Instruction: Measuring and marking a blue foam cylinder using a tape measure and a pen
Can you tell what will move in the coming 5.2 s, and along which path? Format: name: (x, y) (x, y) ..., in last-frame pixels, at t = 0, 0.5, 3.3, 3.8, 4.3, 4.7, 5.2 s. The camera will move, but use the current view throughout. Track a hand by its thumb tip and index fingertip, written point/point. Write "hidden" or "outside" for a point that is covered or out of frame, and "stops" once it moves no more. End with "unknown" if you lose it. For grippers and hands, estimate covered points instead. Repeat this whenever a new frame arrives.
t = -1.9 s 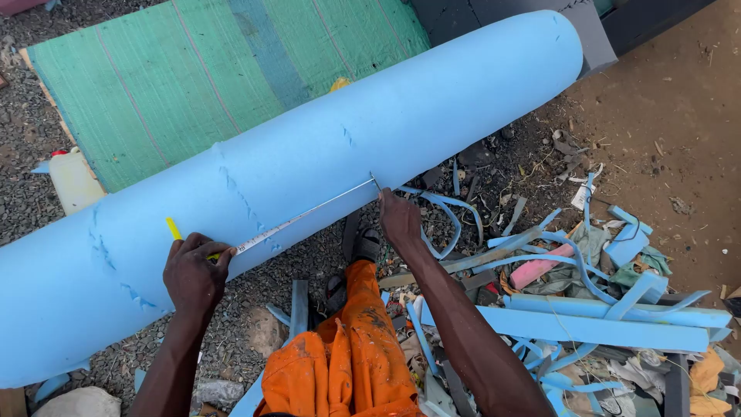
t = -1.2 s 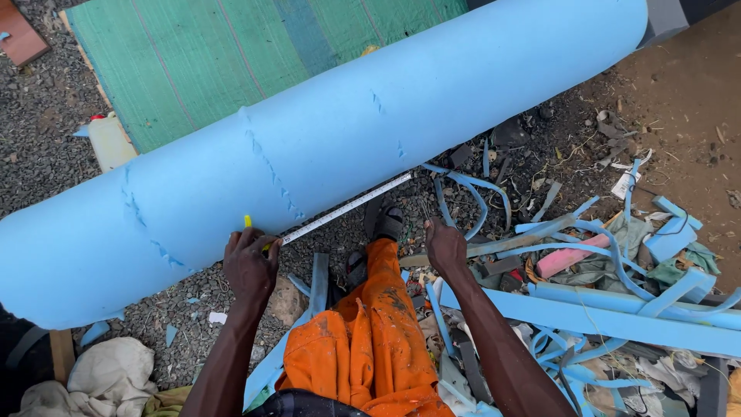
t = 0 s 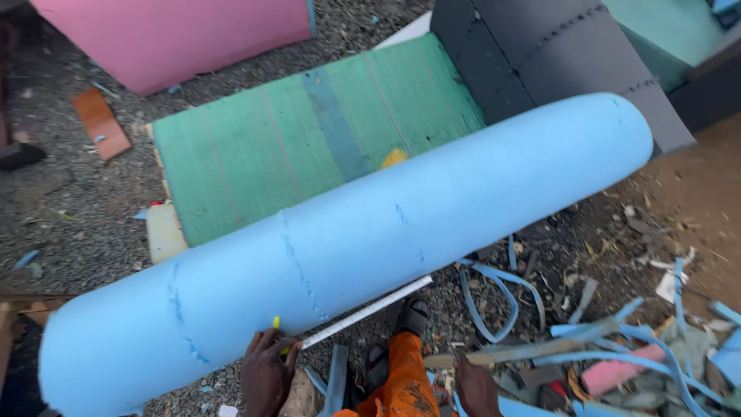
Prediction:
tape measure with yellow strap: (354, 317) (329, 243) (326, 216) (330, 215) (327, 211) (321, 219) (317, 218)
dark hacksaw blade: (460, 356) (485, 341) hidden hidden hidden (458, 133) (408, 182)
left hand: (301, 343)/(299, 339) (266, 274)/(266, 276) (266, 235)/(263, 241) (269, 235)/(267, 239) (267, 232)/(264, 236) (262, 242)/(262, 243) (257, 238)/(255, 244)
right hand: (452, 360)/(456, 362) (480, 331)/(475, 339) unknown

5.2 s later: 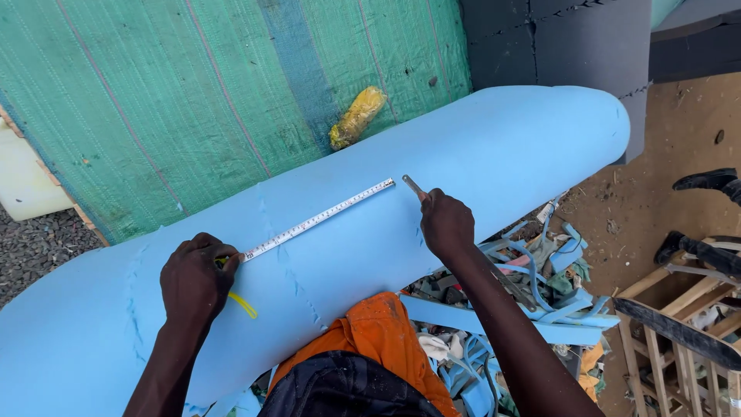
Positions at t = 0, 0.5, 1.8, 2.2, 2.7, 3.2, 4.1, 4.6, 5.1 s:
tape measure with yellow strap: (308, 224) (309, 223) (292, 181) (292, 186) (285, 185) (280, 181) (286, 177) (283, 177) (272, 171)
dark hacksaw blade: (421, 195) (471, 226) (425, 219) (387, 166) (428, 137) (449, 131) (406, 132) (392, 117) (406, 123)
left hand: (236, 255)/(234, 262) (239, 254)/(237, 259) (227, 201)/(233, 202) (233, 210)/(235, 213) (226, 208)/(231, 211) (219, 203)/(223, 205) (236, 199)/(239, 199) (233, 198)/(236, 200) (230, 195)/(232, 198)
right hand: (425, 193)/(427, 208) (420, 194)/(419, 199) (427, 221)/(434, 235) (393, 167)/(396, 178) (374, 147)/(374, 149) (383, 138)/(385, 140) (349, 129)/(355, 128) (349, 140)/(353, 141) (365, 135)/(371, 132)

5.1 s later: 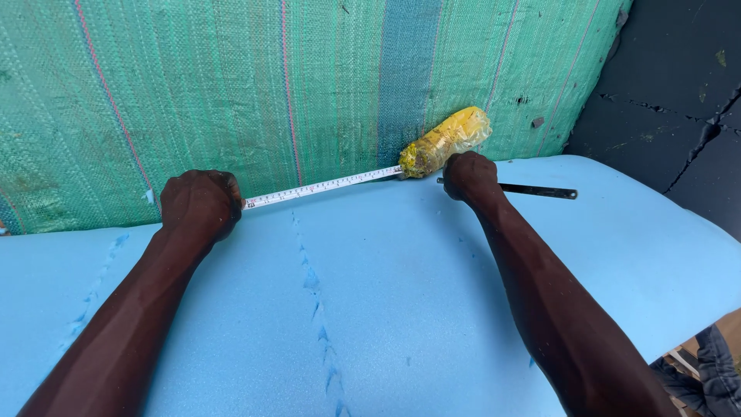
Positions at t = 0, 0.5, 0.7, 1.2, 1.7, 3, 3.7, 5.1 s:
tape measure with yellow strap: (313, 189) (310, 190) (309, 192) (308, 192) (297, 200) (326, 195) (323, 193) (317, 191)
dark hacksaw blade: (509, 188) (496, 153) (518, 185) (518, 159) (289, 49) (522, 191) (486, 171) (468, 165)
crumpled yellow plastic bottle: (445, 141) (439, 111) (440, 134) (429, 132) outside outside stops
left hand: (240, 208)/(241, 213) (239, 209)/(236, 215) (237, 209)/(233, 215) (233, 195)/(227, 205) (229, 204)/(232, 208) (250, 194)/(242, 207) (252, 197)/(248, 203) (230, 190)/(243, 200)
right hand: (447, 177)/(453, 173) (477, 134)/(471, 126) (453, 151)/(459, 113) (435, 153)/(436, 113) (185, 28)/outside (443, 162)/(439, 160) (417, 172)/(422, 169) (408, 170)/(412, 166)

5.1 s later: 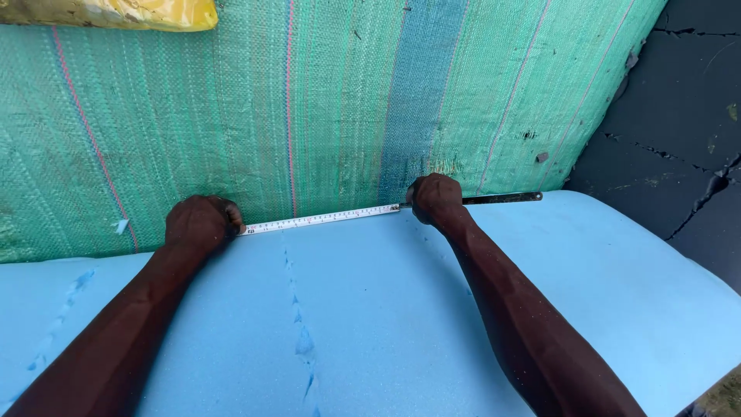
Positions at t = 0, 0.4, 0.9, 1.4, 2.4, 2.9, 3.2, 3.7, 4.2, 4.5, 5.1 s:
tape measure with yellow strap: (315, 219) (312, 218) (310, 215) (349, 245) outside outside outside outside outside outside outside
dark hacksaw blade: (475, 200) (482, 208) (568, 282) (634, 407) outside outside outside outside outside outside outside
left hand: (221, 214)/(234, 225) (228, 215)/(241, 226) (227, 214)/(233, 220) (226, 262)/(236, 269) outside outside outside outside outside outside outside
right hand: (412, 201)/(416, 196) (413, 211)/(418, 215) (482, 258)/(474, 269) (540, 350)/(515, 336) outside outside outside outside outside outside outside

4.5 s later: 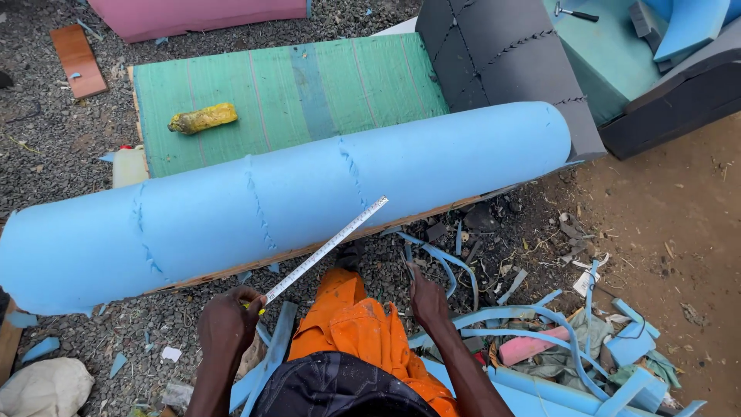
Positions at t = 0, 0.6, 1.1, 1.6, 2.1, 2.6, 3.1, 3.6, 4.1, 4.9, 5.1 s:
tape measure with yellow strap: (317, 255) (278, 273) (300, 263) (310, 222) (310, 216) (309, 233) (375, 184) (384, 177) (381, 183) (378, 181) (376, 179)
dark hacksaw blade: (409, 266) (367, 207) (372, 226) (372, 241) (372, 234) (369, 228) (411, 282) (418, 248) (435, 218) (454, 193) (456, 191)
left hand: (262, 298)/(259, 307) (236, 324)/(235, 336) (250, 307)/(246, 314) (266, 264)/(263, 274) (266, 257)/(265, 265) (263, 272)/(261, 280) (322, 202)/(319, 204) (331, 190)/(329, 193) (330, 194)/(326, 198) (326, 192)/(323, 195) (325, 191)/(321, 194)
right hand: (412, 282)/(408, 261) (375, 231)/(373, 206) (376, 244)/(375, 223) (380, 262)/(376, 241) (376, 259)/(377, 236) (372, 251)/(372, 228) (413, 293)/(408, 274) (427, 258)/(420, 243) (446, 228)/(437, 212) (465, 207)/(456, 192) (467, 206)/(458, 189)

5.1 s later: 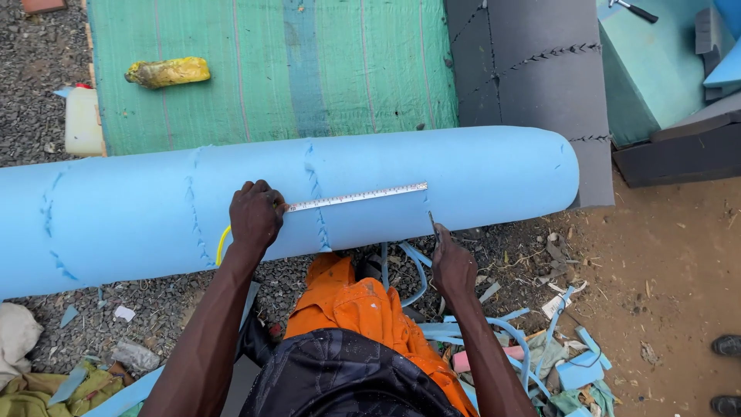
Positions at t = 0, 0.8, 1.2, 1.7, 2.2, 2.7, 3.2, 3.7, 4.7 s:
tape measure with yellow strap: (347, 198) (351, 231) (349, 238) (350, 237) (349, 236) (347, 247) (349, 247) (351, 245) (332, 138)
dark hacksaw blade: (434, 226) (433, 253) (434, 258) (434, 243) (422, 246) (421, 251) (421, 243) (413, 258) (452, 277)
left hand: (285, 204)/(280, 206) (292, 237)/(287, 241) (294, 239)/(287, 245) (295, 241)/(287, 244) (294, 241)/(286, 243) (294, 253)/(287, 257) (295, 252)/(288, 257) (297, 249)/(290, 256) (270, 146)/(270, 148)
right hand: (443, 246)/(438, 225) (440, 273)/(436, 251) (441, 281)/(436, 258) (434, 258)/(437, 247) (424, 265)/(429, 250) (422, 267)/(429, 257) (420, 256)/(431, 245) (416, 279)/(423, 263) (450, 267)/(454, 261)

